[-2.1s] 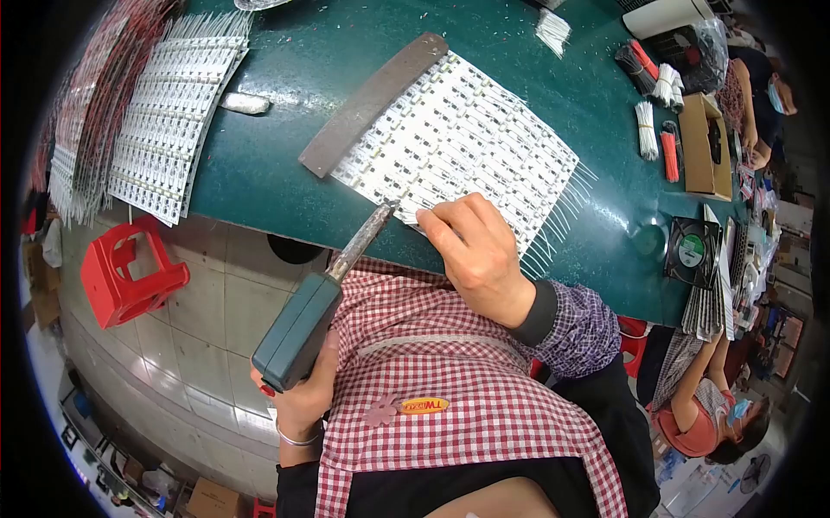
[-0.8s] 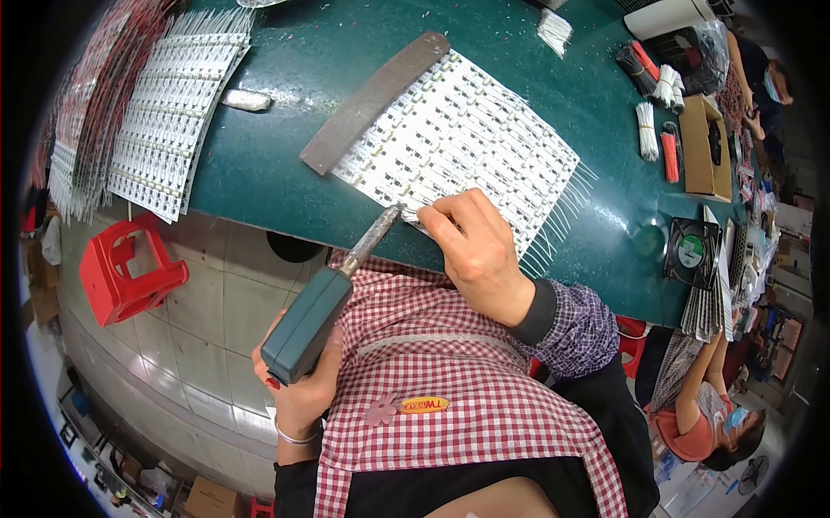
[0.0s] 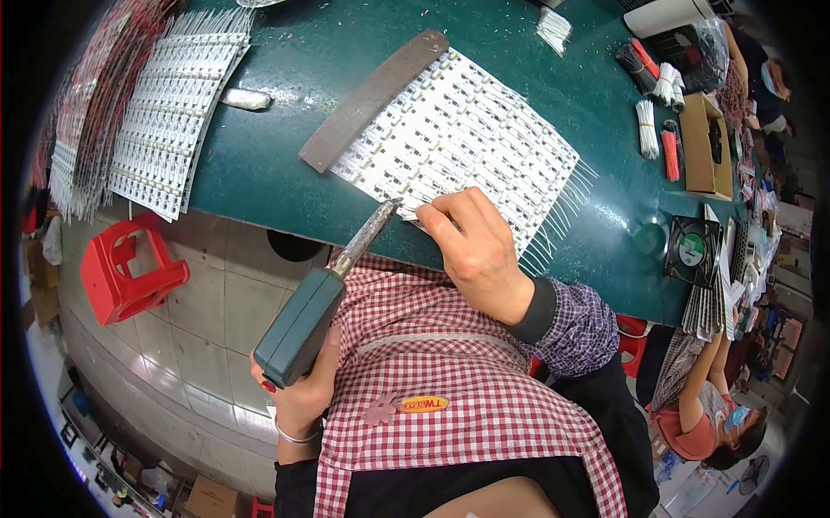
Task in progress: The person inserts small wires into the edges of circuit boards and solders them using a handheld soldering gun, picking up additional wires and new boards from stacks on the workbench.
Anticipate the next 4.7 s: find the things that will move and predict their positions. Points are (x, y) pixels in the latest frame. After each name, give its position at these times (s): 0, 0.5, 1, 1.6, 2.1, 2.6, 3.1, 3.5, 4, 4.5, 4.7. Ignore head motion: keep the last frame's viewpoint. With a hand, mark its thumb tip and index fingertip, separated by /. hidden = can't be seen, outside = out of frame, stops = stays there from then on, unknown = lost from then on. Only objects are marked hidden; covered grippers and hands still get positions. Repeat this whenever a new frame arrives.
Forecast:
dark green soldering gun: (310, 313) (310, 314) (311, 313) (311, 312) (317, 312) (309, 317) (307, 320) (313, 318) (289, 325) (261, 306) (259, 306)
small bunch of white wires: (415, 214) (415, 214) (415, 212) (415, 212) (414, 214) (414, 214) (411, 218) (411, 218) (405, 215) (398, 213) (374, 196)
left hand: (332, 332)/(317, 322) (335, 332)/(318, 323) (333, 330)/(318, 318) (333, 330)/(320, 320) (333, 333)/(321, 322) (332, 336)/(317, 327) (327, 338)/(313, 327) (332, 338)/(318, 326) (318, 343)/(298, 324) (294, 327)/(262, 297) (289, 326)/(257, 297)

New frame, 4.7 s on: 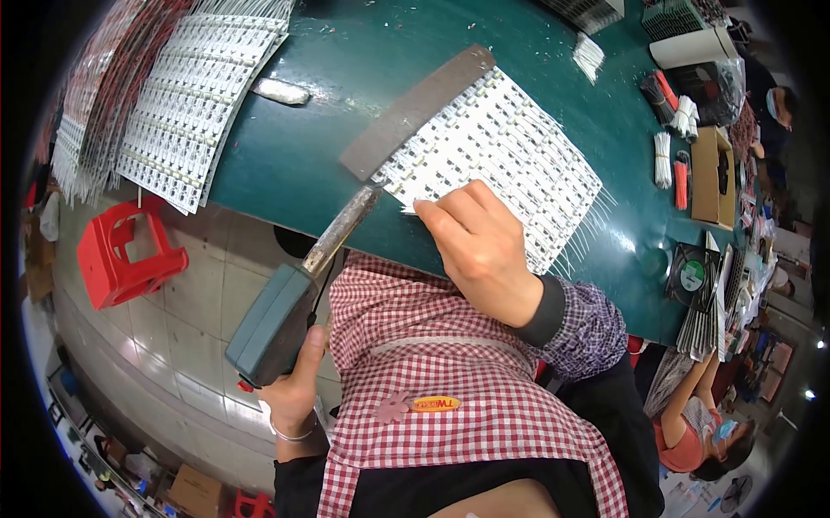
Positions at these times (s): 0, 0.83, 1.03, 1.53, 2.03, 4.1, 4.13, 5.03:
dark green soldering gun: (283, 311) (308, 310) (308, 312) (295, 315) (305, 309) (312, 306) stops
small bunch of white wires: (414, 208) (409, 205) (410, 206) (411, 206) (412, 203) (424, 199) stops
left hand: (314, 333)/(281, 301) (327, 327)/(313, 314) (327, 333)/(314, 318) (321, 330)/(301, 309) (322, 327)/(305, 308) (331, 331)/(314, 312) (330, 332)/(313, 314) (333, 325)/(313, 304)
right hand: (441, 236)/(428, 208) (436, 222)/(419, 203) (436, 222)/(419, 203) (438, 233)/(427, 203) (440, 219)/(423, 199) (451, 217)/(438, 196) stops

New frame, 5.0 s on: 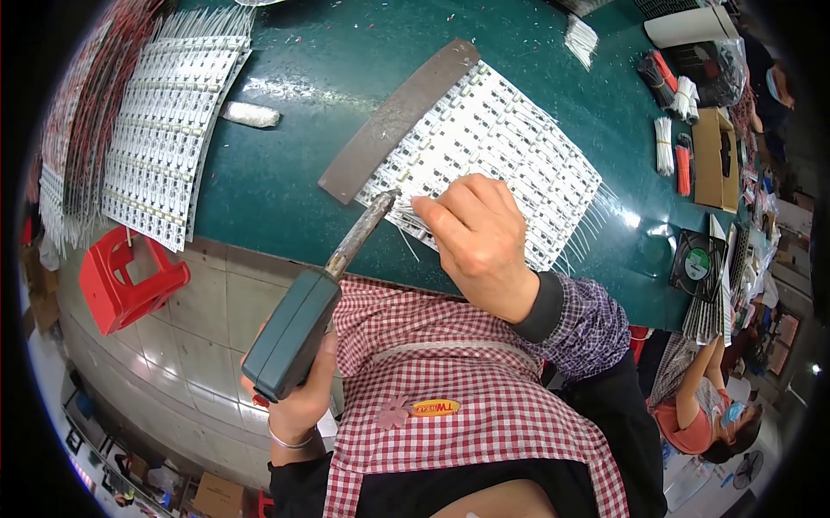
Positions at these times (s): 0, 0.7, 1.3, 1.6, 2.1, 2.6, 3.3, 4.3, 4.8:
dark green soldering gun: (301, 319) (306, 318) (308, 315) (315, 314) (316, 309) (306, 313) (307, 324) (298, 322) (308, 318)
small bunch of white wires: (411, 205) (412, 205) (423, 197) (424, 201) (426, 199) (428, 199) (428, 203) (428, 203) (439, 200)
left hand: (327, 338)/(306, 319) (329, 339)/(315, 322) (332, 334)/(313, 316) (336, 335)/(321, 320) (336, 333)/(323, 317) (335, 335)/(314, 319) (336, 342)/(314, 316) (328, 344)/(308, 319) (339, 338)/(316, 319)
right hand: (438, 218)/(423, 203) (439, 218)/(424, 202) (452, 215)/(437, 198) (452, 214)/(439, 200) (452, 211)/(438, 197) (453, 213)/(439, 199) (452, 216)/(440, 203) (456, 220)/(441, 201) (469, 224)/(457, 204)

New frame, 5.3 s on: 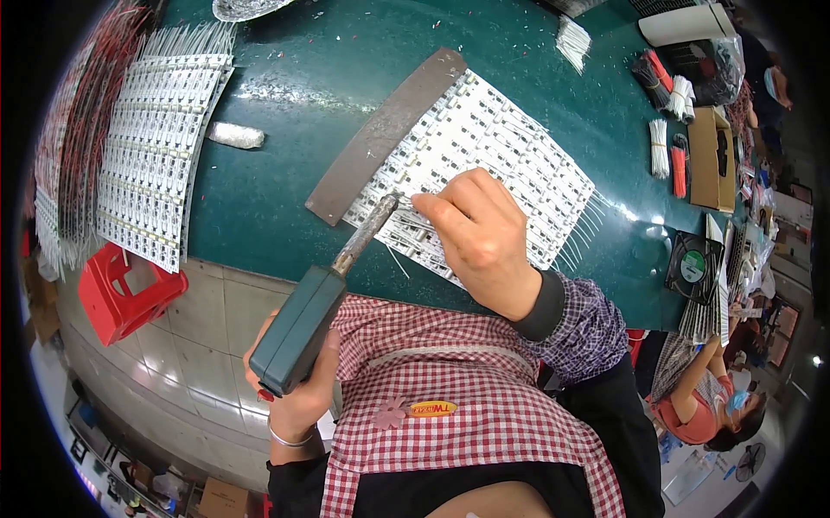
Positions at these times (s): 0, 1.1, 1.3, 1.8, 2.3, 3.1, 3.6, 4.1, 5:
small bunch of white wires: (411, 199) (418, 199) (416, 198) (416, 200) (421, 197) (422, 193) (422, 193) (428, 181) (428, 182)
left hand: (329, 334)/(314, 320) (331, 337)/(311, 322) (330, 332)/(314, 317) (332, 335)/(316, 318) (329, 338)/(311, 319) (337, 324)/(321, 309) (328, 336)/(302, 308) (330, 329)/(311, 300) (334, 329)/(315, 306)
right hand: (440, 221)/(426, 201) (448, 218)/(433, 202) (447, 216)/(431, 200) (440, 211)/(427, 198) (447, 217)/(435, 199) (444, 204)/(437, 195) (448, 212)/(439, 200) (450, 193)/(441, 180) (451, 193)/(441, 183)

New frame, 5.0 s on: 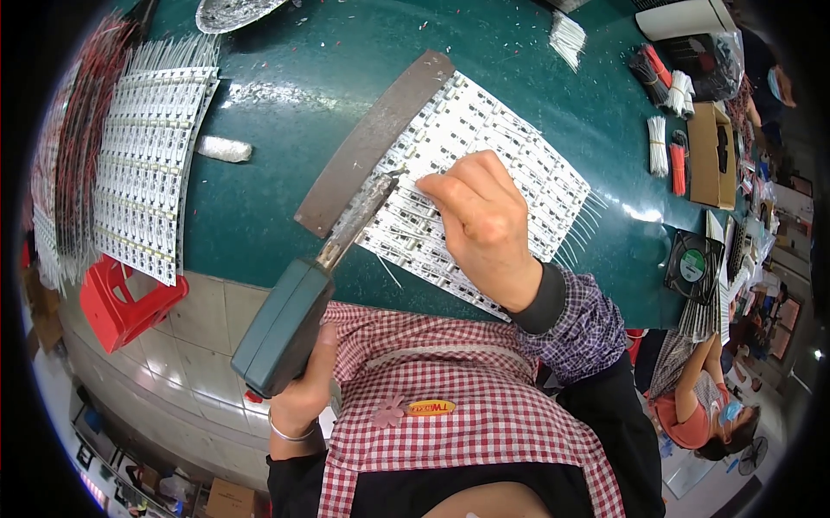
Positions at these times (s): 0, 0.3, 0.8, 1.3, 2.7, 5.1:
dark green soldering gun: (290, 312) (285, 314) (278, 321) (296, 306) (263, 261) (396, 162)
single white wire: (389, 271) (389, 271) (384, 269) (430, 178) hidden hidden
left hand: (326, 332)/(307, 310) (318, 335)/(297, 309) (314, 340)/(292, 320) (331, 326)/(312, 311) (309, 316)/(271, 254) (421, 202)/(405, 182)
right hand: (441, 193)/(430, 183) (440, 197)/(431, 188) (398, 274)/(397, 266) (444, 179)/(446, 174) (507, 162)/(515, 155) (516, 115)/(509, 100)

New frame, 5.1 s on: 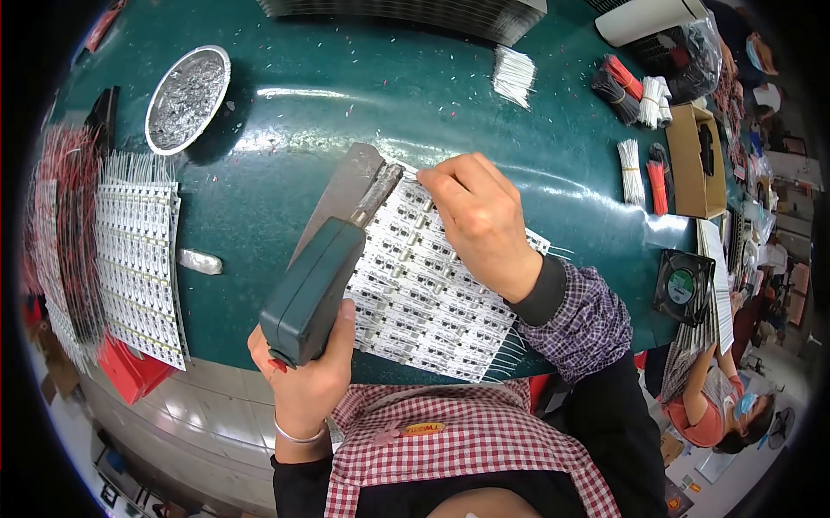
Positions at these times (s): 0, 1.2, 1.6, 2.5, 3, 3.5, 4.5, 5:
dark green soldering gun: (320, 275) (312, 284) (318, 282) (307, 296) (316, 293) (310, 298) stops
small bunch of white wires: (415, 171) (411, 182) (411, 181) (411, 190) stops
left hand: (349, 306)/(330, 294) (342, 318)/(320, 297) (348, 310)/(330, 300) (337, 320)/(316, 308) (346, 322)/(326, 313) (345, 326)/(326, 314) stops
right hand: (441, 187)/(428, 176) (441, 198)/(427, 184) (438, 199)/(426, 182) (444, 205)/(425, 192) (442, 205)/(425, 192) (439, 204)/(425, 192) stops

